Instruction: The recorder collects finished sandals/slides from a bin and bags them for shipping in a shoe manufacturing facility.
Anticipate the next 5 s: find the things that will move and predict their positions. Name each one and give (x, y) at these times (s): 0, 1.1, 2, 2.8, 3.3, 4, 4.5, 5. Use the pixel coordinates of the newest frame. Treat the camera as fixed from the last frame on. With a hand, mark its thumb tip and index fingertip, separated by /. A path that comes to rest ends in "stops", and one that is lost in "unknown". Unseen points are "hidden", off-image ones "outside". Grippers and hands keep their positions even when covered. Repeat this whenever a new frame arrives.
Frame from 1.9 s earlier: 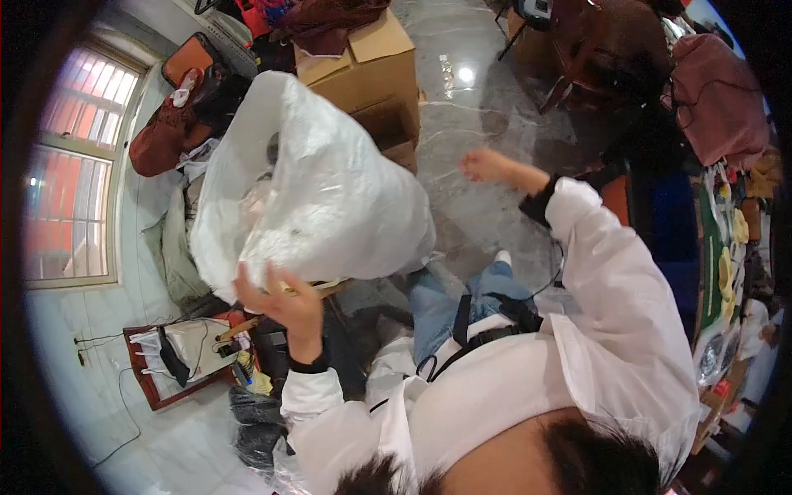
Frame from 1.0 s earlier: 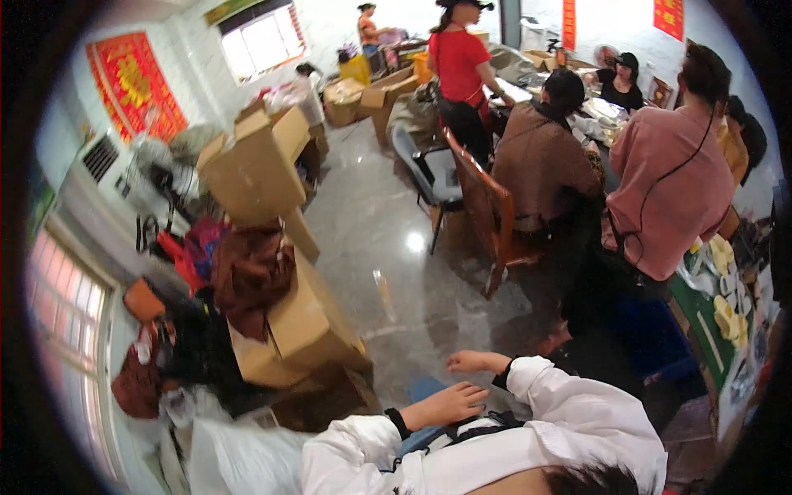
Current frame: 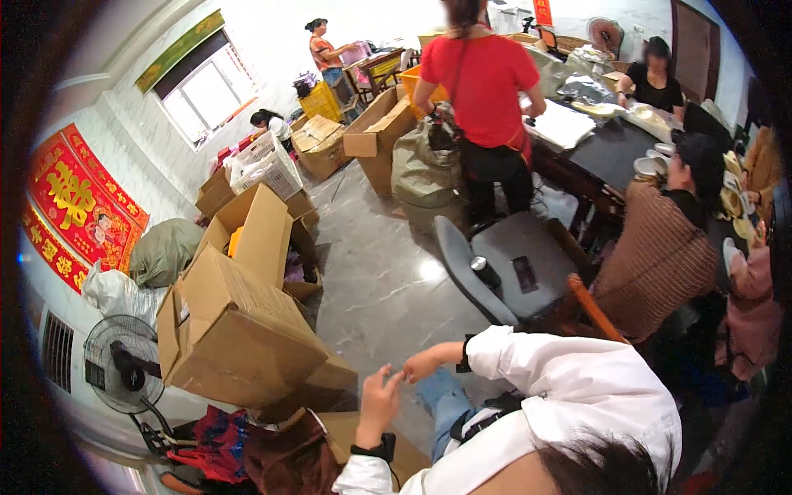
green woven sack: (547, 72) (547, 72) (547, 72) (500, 66) (469, 52) (478, 57) (430, 36) (432, 51)
left hand: (398, 386)/(403, 374) (327, 183)/(332, 177) (380, 121)/(384, 117) (378, 122)/(383, 119) (420, 92)/(425, 83) (426, 95)/(430, 95) (427, 96)/(431, 96) (443, 94)/(442, 81)
right hand: (410, 384)/(406, 381) (367, 184)/(371, 185) (405, 94)/(410, 86) (469, 45)/(477, 45) (458, 68)/(476, 59) (487, 48)/(493, 51) (429, 26)/(427, 21) (431, 39)/(436, 36)

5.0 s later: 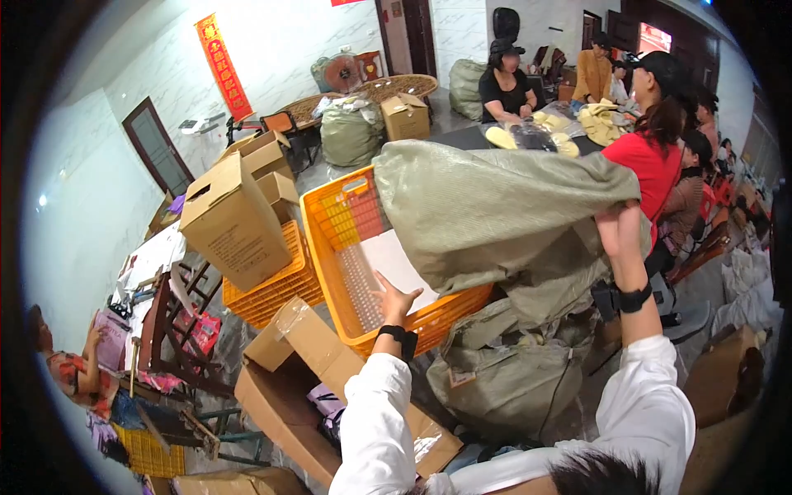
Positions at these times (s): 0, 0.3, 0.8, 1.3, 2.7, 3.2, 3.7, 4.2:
green woven sack: (507, 213) (492, 241) (535, 228) (514, 229) (482, 147) (496, 152) (394, 207) (415, 257)
left hand: (424, 289)/(377, 269) (418, 258)/(425, 261) (442, 160)/(446, 154) (460, 201)/(463, 199) (404, 322)/(383, 291) (434, 330)/(411, 292) (344, 238)/(338, 228) (317, 272)/(321, 265)
right hand: (626, 183)/(610, 170) (604, 274)/(576, 269) (637, 269)/(627, 252) (546, 247)/(575, 193) (489, 53)/(481, 36) (510, 19)/outside (333, 63)/(320, 45) (479, 348)/(484, 291)

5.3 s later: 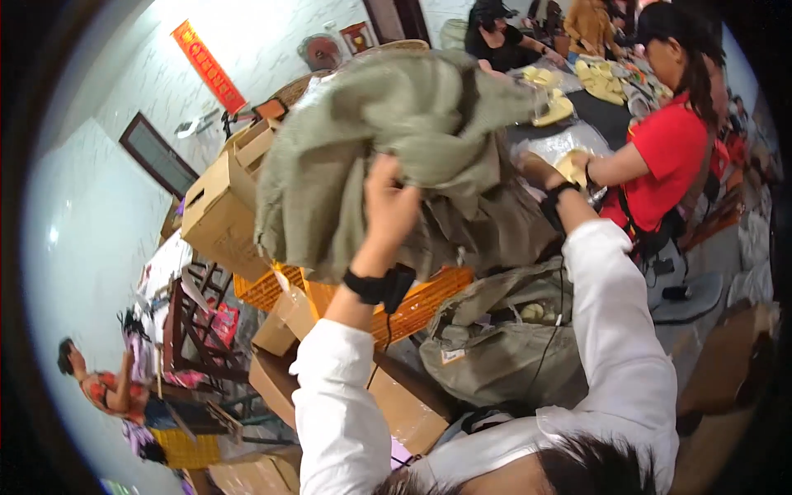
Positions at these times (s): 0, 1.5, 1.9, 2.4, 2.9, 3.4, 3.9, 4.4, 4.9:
green woven sack: (408, 161) (409, 146) (447, 154) (428, 122) (348, 89) (258, 97) (251, 270) (267, 402) (326, 440)
left hand: (391, 177)/(392, 164) (279, 41)/(296, 36) (377, 64)/(341, 32) (386, 75)/(394, 60) (247, 110)/(244, 92) (124, 125)/(123, 117) (159, 358)/(144, 349) outside outside
right hand: (505, 153)/(495, 151) (417, 21)/(409, 20) (420, 9)/(413, 10) (411, 87)/(400, 61) (481, 209)/(509, 187) (427, 152)/(431, 134) (413, 209)/(395, 203) (423, 240)/(416, 229) (437, 273)/(427, 267)

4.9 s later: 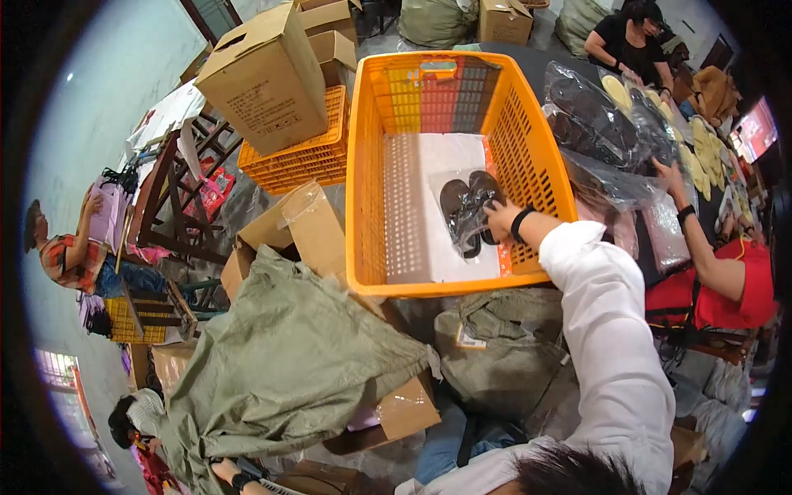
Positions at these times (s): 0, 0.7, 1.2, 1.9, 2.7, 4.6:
green woven sack: (291, 365) (299, 350) (294, 343) outside hidden hidden
dark sandals in clear plastic bag: (470, 213) (456, 105) (562, 129) (573, 110) (573, 110) hidden
left hand: (216, 455)/(215, 456) (228, 423)/(223, 424) (219, 410)/(220, 405) outside unknown
right hand: (504, 242)/(493, 228) (545, 70)/(530, 72) (604, 128)/(604, 118) (445, 466)/(514, 406) unknown

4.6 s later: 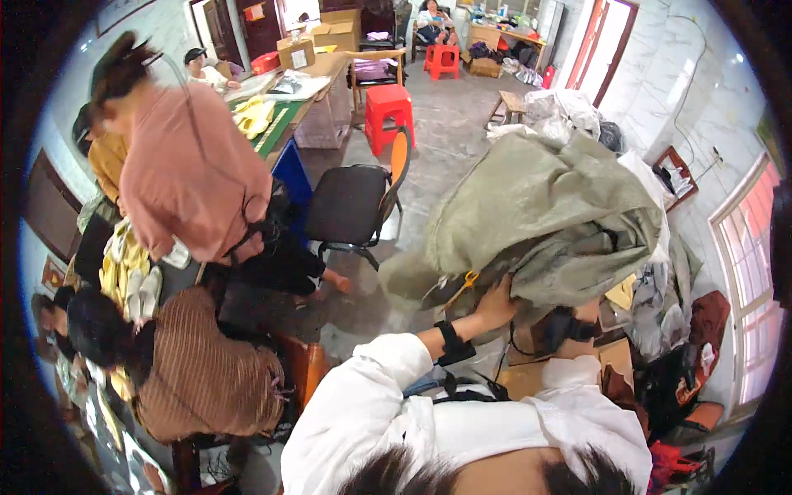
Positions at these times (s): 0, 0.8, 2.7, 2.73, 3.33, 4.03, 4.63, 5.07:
green woven sack: (538, 223) (523, 127) (459, 109) (461, 109) (482, 102) (440, 98) (424, 104) (428, 101)
red plastic stool: (389, 115) (389, 115) (389, 115) (389, 115) (387, 114) (341, 145) (335, 145) (333, 143)
left hand: (516, 296)/(502, 267) (400, 110)/(402, 111) (384, 116)/(382, 123) (387, 115)/(387, 123) (397, 118)/(393, 130) (345, 158)/(341, 178) (345, 147)/(354, 151) (343, 149)/(352, 154)
right hand: (566, 273)/(563, 262) (522, 140)/(520, 140) (487, 83)/(490, 86) (490, 84)/(493, 86) (500, 91)/(504, 93) (460, 68)/(459, 71) (447, 67)/(445, 71) (451, 69)/(450, 73)

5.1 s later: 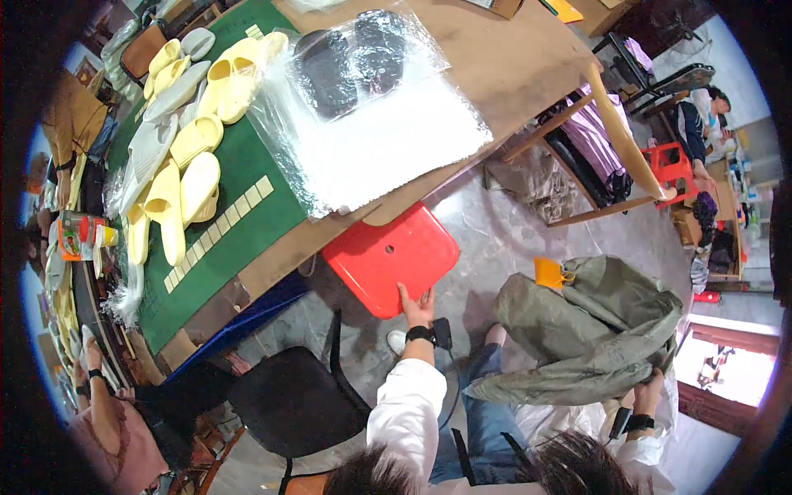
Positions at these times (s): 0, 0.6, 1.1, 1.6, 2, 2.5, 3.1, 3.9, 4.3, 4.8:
green woven sack: (588, 332) (592, 352) (578, 335) (568, 272) (563, 224) (552, 221) (581, 276) (608, 216) (602, 175) (577, 146)
red plastic stool: (391, 256) (384, 249) (381, 232) (381, 232) (381, 232) (381, 232) (381, 232) (381, 232) hidden hidden
left hand: (396, 283)/(412, 282) (368, 265)/(384, 263) (372, 280)/(385, 283) (410, 253)/(398, 249) (423, 235)/(410, 230) (456, 266)/(438, 211) (556, 246)/(550, 241) (632, 166)/(628, 160) (630, 128)/(618, 121) (578, 137)/(571, 124)
right hand: (655, 365)/(649, 355) (651, 391)/(647, 381) (636, 360)/(639, 354) (627, 281)/(619, 276) (622, 260)/(613, 254) (596, 269)/(598, 250) (576, 321)/(594, 275) (600, 233)/(610, 213) (627, 176)/(626, 170) (615, 136)/(612, 131)

